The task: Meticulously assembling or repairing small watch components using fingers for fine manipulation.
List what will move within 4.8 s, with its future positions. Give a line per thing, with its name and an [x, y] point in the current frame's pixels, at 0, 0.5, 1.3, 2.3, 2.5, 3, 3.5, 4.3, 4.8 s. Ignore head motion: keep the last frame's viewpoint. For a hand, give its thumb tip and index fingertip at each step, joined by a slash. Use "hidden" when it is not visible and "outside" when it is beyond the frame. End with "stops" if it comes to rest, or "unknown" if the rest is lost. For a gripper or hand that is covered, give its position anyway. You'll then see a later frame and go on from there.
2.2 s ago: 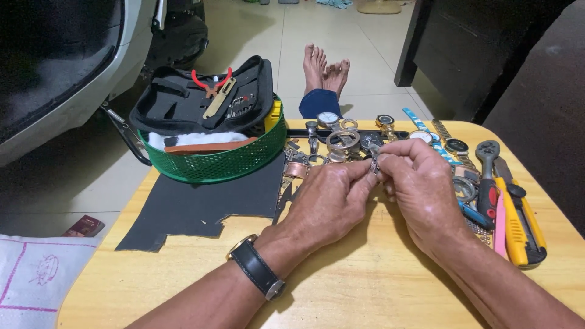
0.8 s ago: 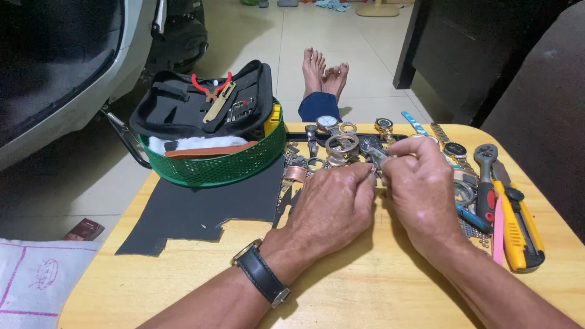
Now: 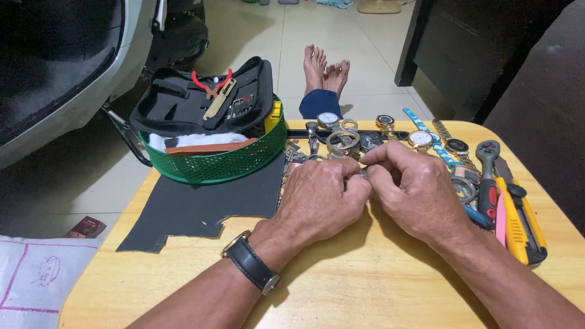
left hand: [350, 178]/[357, 193] [337, 166]/[347, 183] [346, 170]/[348, 193] [343, 166]/[348, 188] stops
right hand: [379, 170]/[364, 165] [375, 177]/[363, 170] [372, 173]/[362, 163] [370, 172]/[363, 162] [373, 172]/[366, 159] [370, 172]/[363, 160] [370, 174]/[362, 161] [369, 170]/[357, 161] [365, 174]/[354, 163]

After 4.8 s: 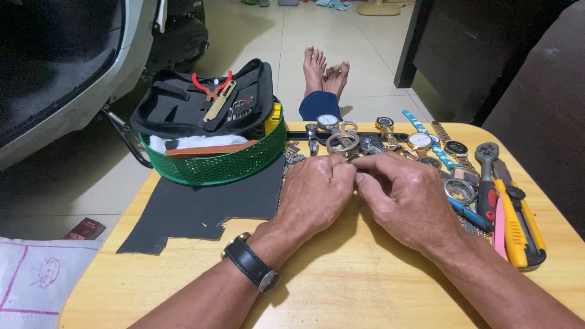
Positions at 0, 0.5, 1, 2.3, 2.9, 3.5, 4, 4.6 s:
small silver metal watch with link band: [356, 174] [357, 172] [358, 170] [367, 167] [366, 165] stops
left hand: [340, 169]/[346, 189] [340, 169]/[346, 187] [343, 171]/[352, 186] [358, 180]/[375, 173] [358, 180]/[372, 158] stops
right hand: [364, 177]/[353, 165] [368, 179]/[361, 168] [369, 170]/[363, 162] [376, 164]/[372, 156] [373, 160]/[373, 155] [375, 161]/[377, 152] stops

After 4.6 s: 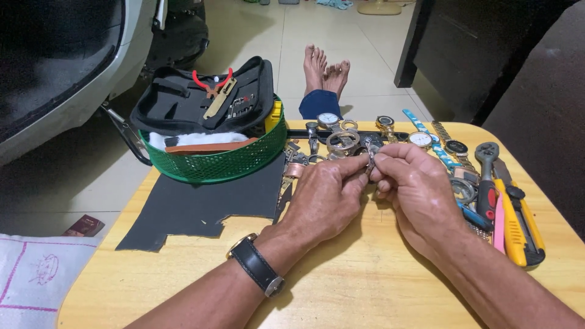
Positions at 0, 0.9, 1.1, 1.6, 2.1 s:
left hand: [359, 179]/[377, 156] [358, 183]/[374, 158] [360, 181]/[376, 159] [362, 174]/[377, 167] [362, 179]/[376, 178]

